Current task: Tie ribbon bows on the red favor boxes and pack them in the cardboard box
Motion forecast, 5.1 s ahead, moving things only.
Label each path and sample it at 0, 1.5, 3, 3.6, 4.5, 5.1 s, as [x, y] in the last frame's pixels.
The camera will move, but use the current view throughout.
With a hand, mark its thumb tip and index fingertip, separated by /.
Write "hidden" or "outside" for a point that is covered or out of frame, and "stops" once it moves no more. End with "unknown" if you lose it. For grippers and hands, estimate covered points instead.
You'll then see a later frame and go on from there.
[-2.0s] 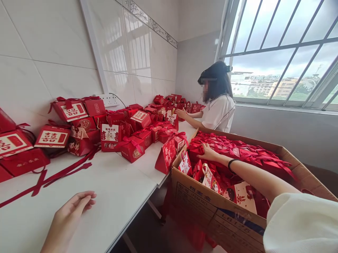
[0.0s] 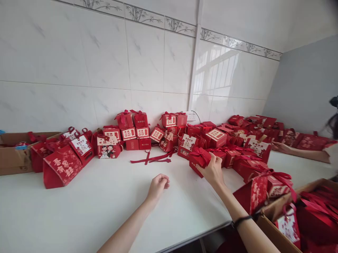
red favor box with ribbon bow: [200, 161] [155, 170] [158, 170] [158, 170] [158, 169] [156, 169]
left hand: [167, 180]/[168, 180] [156, 173]/[147, 156] [157, 168]/[155, 166] [158, 168]/[155, 166] [157, 168]/[155, 166] [151, 165]/[149, 165]
right hand: [196, 163]/[209, 153] [166, 165]/[167, 167] [162, 176]/[167, 173] [160, 171]/[166, 175] [167, 161]/[170, 178] [164, 164]/[166, 166]

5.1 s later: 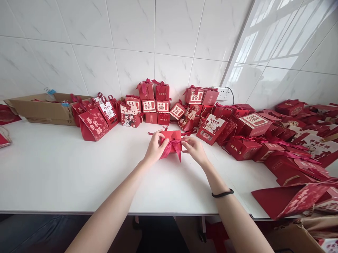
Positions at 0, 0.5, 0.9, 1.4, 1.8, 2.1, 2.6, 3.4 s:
red favor box with ribbon bow: [171, 143] [171, 142] [171, 141] [172, 142] [172, 143] [173, 142] [180, 137] [175, 144]
left hand: [166, 139]/[164, 139] [163, 137]/[161, 140] [162, 136]/[161, 141] [163, 137]/[161, 141] [164, 137]/[162, 140] [157, 133]/[162, 136] [172, 144]/[170, 137] [162, 135]/[170, 136]
right hand: [180, 141]/[182, 143] [181, 140]/[185, 145] [181, 139]/[185, 145] [174, 153]/[183, 130] [174, 156]/[182, 129] [174, 151]/[184, 129] [191, 134]/[182, 140] [179, 148]/[185, 131]

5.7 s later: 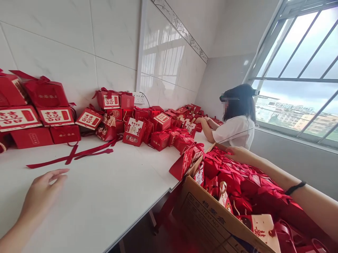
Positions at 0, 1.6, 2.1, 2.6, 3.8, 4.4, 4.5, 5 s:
red favor box with gold emblem and cord handle: [160, 140] hidden hidden [82, 191] [77, 173] [84, 167] [82, 167] [79, 165]
left hand: [60, 174]/[68, 172] [77, 190]/[75, 174] [80, 185]/[78, 174] [30, 178]/[56, 173] [56, 173]/[47, 169] [81, 177]/[57, 159] [81, 176]/[57, 159] [69, 171]/[52, 166]

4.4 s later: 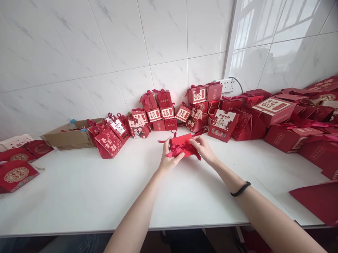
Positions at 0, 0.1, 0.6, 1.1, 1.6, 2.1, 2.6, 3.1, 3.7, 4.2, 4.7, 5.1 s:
left hand: [183, 153]/[171, 137] [183, 152]/[171, 137] [177, 147]/[169, 141] [177, 147]/[173, 143] [175, 146]/[173, 144] [172, 144]/[171, 146] [169, 143]/[168, 146] [168, 144]/[168, 148] [169, 144]/[169, 148] [169, 146]/[167, 153] stops

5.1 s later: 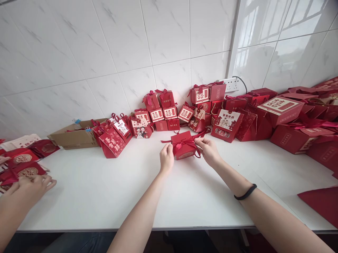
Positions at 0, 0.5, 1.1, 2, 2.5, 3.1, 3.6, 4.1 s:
red favor box with gold emblem and cord handle: [183, 145] [183, 145] [183, 145] [179, 146] stops
left hand: [170, 145]/[171, 152] [175, 146]/[173, 154] [175, 145]/[173, 150] [174, 144]/[168, 139] [180, 152]/[167, 136] [177, 145]/[165, 137] [179, 148]/[167, 140] [179, 147]/[167, 141]
right hand: [194, 138]/[196, 142] [197, 135]/[197, 138] [183, 154]/[188, 138] [188, 142]/[193, 150] [188, 148]/[192, 155] [184, 149]/[192, 151] [184, 150]/[192, 149] [183, 155]/[191, 160]

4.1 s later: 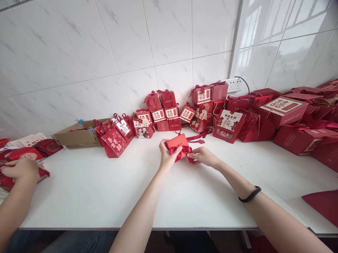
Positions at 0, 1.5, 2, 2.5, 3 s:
left hand: [180, 147]/[169, 141] [177, 143]/[172, 139] [175, 144]/[171, 148] [173, 141]/[171, 148] [172, 141]/[171, 148]
right hand: [185, 155]/[192, 161] [191, 146]/[196, 150] [189, 146]/[195, 150] [195, 140]/[199, 145] [195, 140]/[199, 145]

